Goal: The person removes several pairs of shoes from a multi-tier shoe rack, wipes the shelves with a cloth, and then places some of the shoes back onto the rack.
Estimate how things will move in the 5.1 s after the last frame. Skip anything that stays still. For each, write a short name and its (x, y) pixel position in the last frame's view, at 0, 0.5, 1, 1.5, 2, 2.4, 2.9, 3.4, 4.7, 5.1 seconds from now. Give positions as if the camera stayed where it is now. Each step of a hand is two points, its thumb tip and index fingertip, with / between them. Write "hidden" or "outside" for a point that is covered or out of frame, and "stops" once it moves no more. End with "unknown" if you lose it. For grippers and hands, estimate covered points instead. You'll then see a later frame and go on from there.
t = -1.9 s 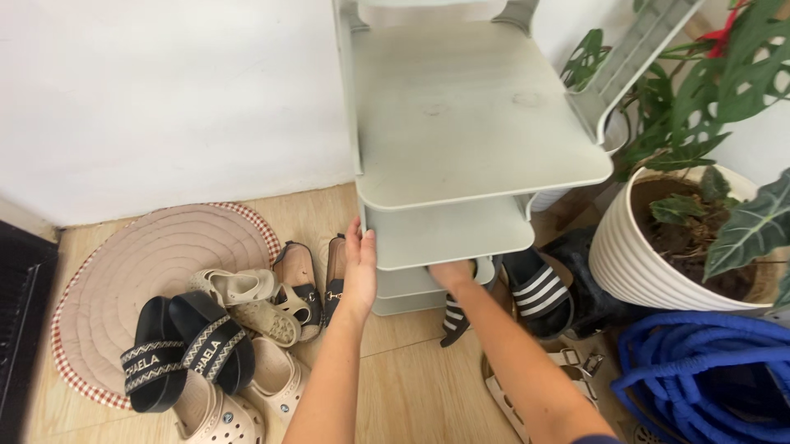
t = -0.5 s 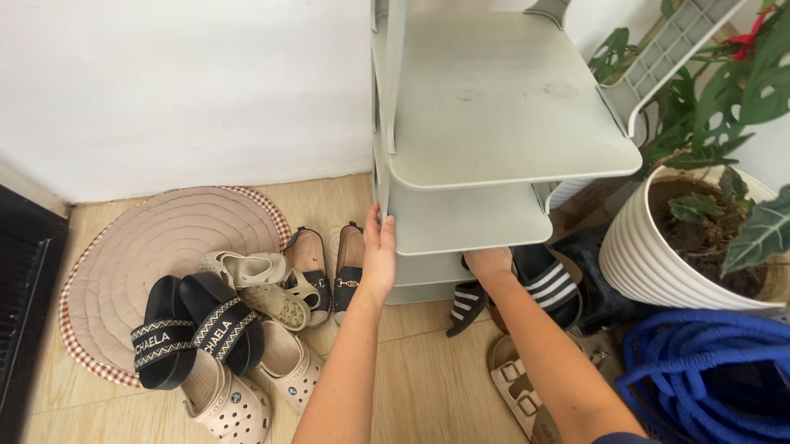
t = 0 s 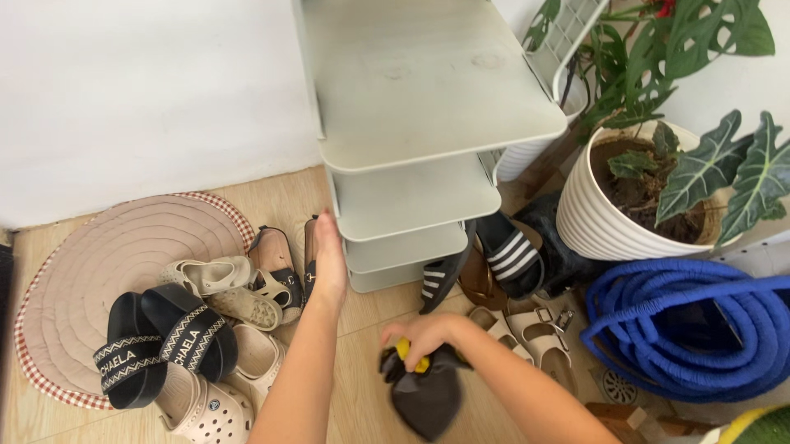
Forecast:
yellow and gray cloth: (422, 385) (422, 355) (431, 357) (433, 353) (420, 338) (385, 300) (411, 321) (451, 267) hidden hidden
black slide with white stripes: (439, 279) (439, 279) (445, 267) (465, 288) (528, 237) stops
left hand: (325, 221)/(325, 213) (419, 338)/(418, 323) (417, 336)/(405, 320) (417, 328)/(412, 309) (393, 308)/(395, 307) (349, 301)/(346, 307) (382, 315)/(382, 314) (356, 303)/(360, 259) (368, 272)/(359, 259) (368, 271)/(361, 261)
right hand: (410, 369)/(387, 338) (432, 297)/(433, 277) (445, 300)/(433, 269) (480, 289)/(476, 287) (440, 372)/(421, 303) (408, 296)/(402, 285) (406, 305)/(398, 282) (424, 266)/(426, 254) (387, 221)/(387, 210) (374, 241)/(369, 231)

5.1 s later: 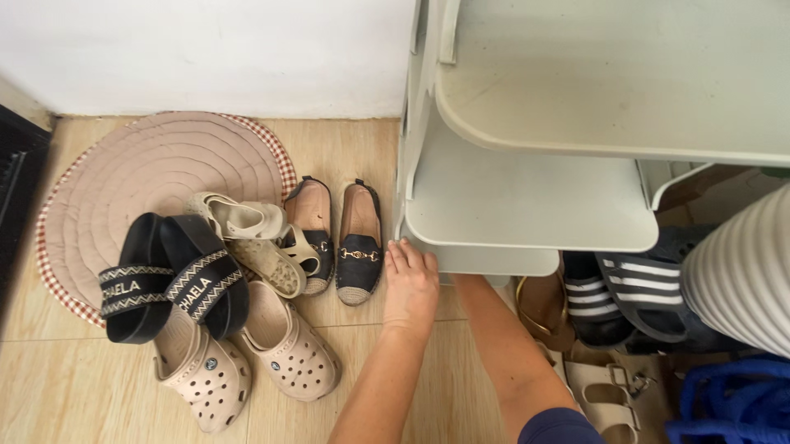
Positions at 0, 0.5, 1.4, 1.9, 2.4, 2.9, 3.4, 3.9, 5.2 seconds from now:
yellow and gray cloth: hidden hidden hidden (405, 356) (425, 338) (640, 251) (555, 213) (513, 248) outside
left hand: (421, 272)/(415, 257) (420, 273)/(415, 257) (412, 277)/(412, 259) (396, 287)/(407, 265) (410, 330)/(428, 255) (418, 311)/(440, 237) (423, 310)/(436, 237) (423, 297)/(429, 237) (518, 196)/(543, 25)
right hand: (431, 230)/(428, 216) (450, 274)/(446, 259) (474, 283)/(474, 268) (440, 362)/(418, 355) (403, 319)/(400, 294) (616, 289)/(614, 236) (521, 221)/(514, 185) (512, 298)/(489, 261) (643, 91)/(655, 7)

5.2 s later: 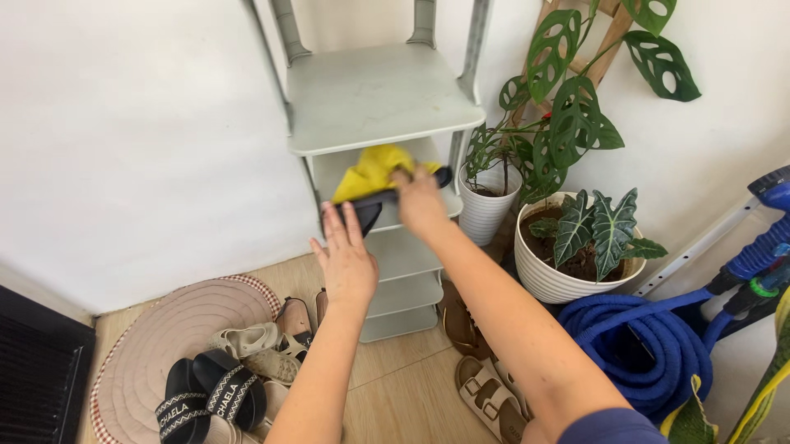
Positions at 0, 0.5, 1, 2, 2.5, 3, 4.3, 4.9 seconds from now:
yellow and gray cloth: (377, 183) (375, 183) (363, 183) (396, 327) (420, 440) (400, 435) stops
black slide with white stripes: (494, 285) (494, 285) (494, 285) (494, 285) (494, 285) (494, 285) (476, 296) (418, 391)
left hand: (363, 255)/(345, 206) (362, 257)/(349, 213) (368, 260)/(354, 203) (344, 282)/(352, 231) (382, 375)/(374, 377) (408, 377)/(407, 372) (418, 377)/(414, 361) (423, 386)/(414, 377)
right hand: (402, 205)/(393, 180) (409, 199)/(390, 176) (371, 208)/(379, 187) (414, 325)/(405, 310) (421, 423)/(407, 415) (463, 386)/(448, 375) (489, 301)/(481, 293) (449, 329)/(445, 318)

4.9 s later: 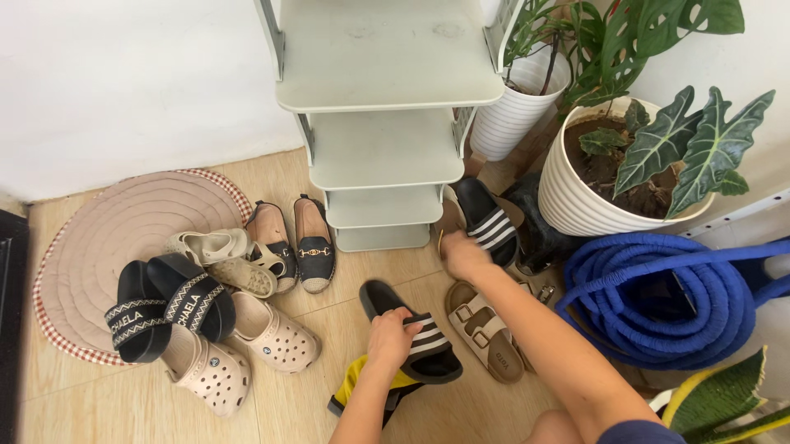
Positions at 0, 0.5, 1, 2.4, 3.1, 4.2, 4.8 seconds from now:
black slide with white stripes: (415, 333) (388, 315) (367, 313) (373, 307) (271, 237) outside outside
black slide with white stripes: (486, 226) (482, 252) (447, 297) (418, 290) (380, 236) outside outside
left hand: (419, 326)/(409, 315) (363, 296)/(381, 305) (327, 289)/(372, 290) (394, 325)/(369, 271) (314, 254)/(262, 228) outside outside
right hand: (453, 264)/(449, 250) (476, 251)/(477, 246) (453, 288)/(448, 285) (392, 312)/(388, 297) (382, 221)/(369, 191) outside outside

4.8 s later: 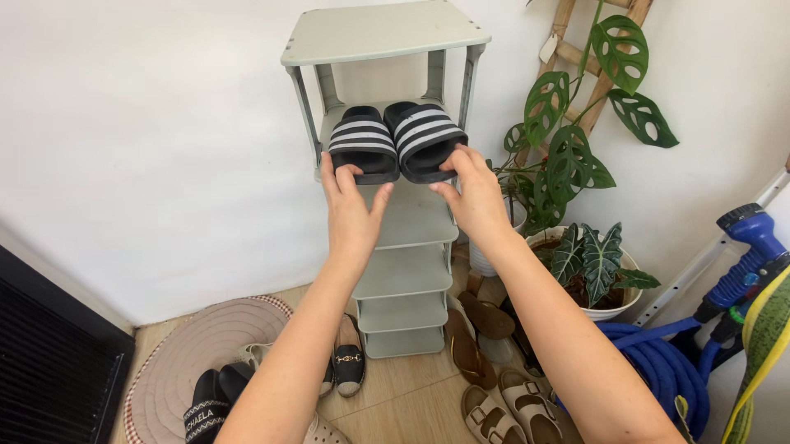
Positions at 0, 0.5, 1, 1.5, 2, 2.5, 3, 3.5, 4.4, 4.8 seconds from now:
black slide with white stripes: (363, 146) (362, 188) stops
black slide with white stripes: (426, 139) (425, 157) (425, 157) (425, 157) (425, 157) (425, 157) (425, 157) (425, 157) (425, 157) hidden
brown flip-flop: (488, 317) (488, 317) (488, 317) (488, 317) (481, 323) (469, 327) (472, 328) (470, 350) (396, 367) (366, 386)
brown flip-flop: (467, 345) (467, 345) (467, 345) (467, 345) (467, 345) (467, 345) (467, 345) (437, 361) (380, 392) (365, 392)
left hand: (392, 184)/(356, 165) (397, 190)/(370, 169) (447, 377)/(449, 356) (455, 395)/(451, 375) (455, 397)/(453, 383) (454, 396)/(451, 383) (451, 400)/(449, 387) (471, 403)/(449, 367) (370, 390)/(392, 404) (369, 387)/(381, 392)
right hand: (429, 187)/(444, 163) (435, 193)/(435, 168) (485, 368)/(481, 361) (480, 356)/(485, 329) (480, 357)/(483, 342) (467, 364)/(472, 353) (464, 366)/(473, 361) (478, 347)/(484, 349) (416, 375)/(418, 363) (388, 419)/(386, 403)

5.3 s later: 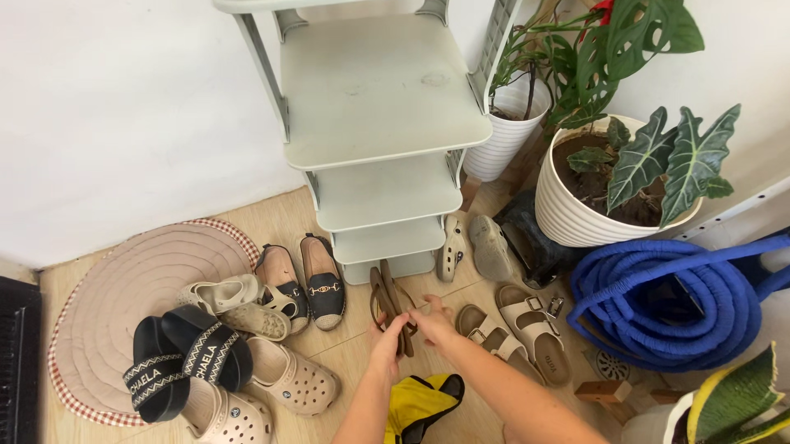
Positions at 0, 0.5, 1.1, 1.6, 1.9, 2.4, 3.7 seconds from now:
brown flip-flop: (397, 302) (416, 302) (409, 278) (401, 265) (405, 263) stops
brown flip-flop: (381, 306) (384, 300) (381, 291) (377, 273) (380, 268) (387, 264) (387, 264)
small beige clog: (490, 249) (490, 249) (490, 249) (490, 249) (490, 249) (485, 246) (397, 338)
small beige clog: (451, 248) (451, 248) (451, 248) (451, 248) (451, 248) (451, 248) (433, 309)
left hand: (404, 315)/(385, 313) (414, 330)/(382, 325) (387, 321)/(371, 302) (385, 316)/(373, 299) (391, 314)/(381, 295) (440, 298)/(435, 278) (413, 349)/(400, 316)
right hand: (410, 306)/(419, 302) (414, 323)/(390, 304) (399, 295)/(394, 290) (392, 258)/(389, 253) (388, 284)/(384, 269) (484, 262)/(505, 248) (430, 303)/(421, 304)

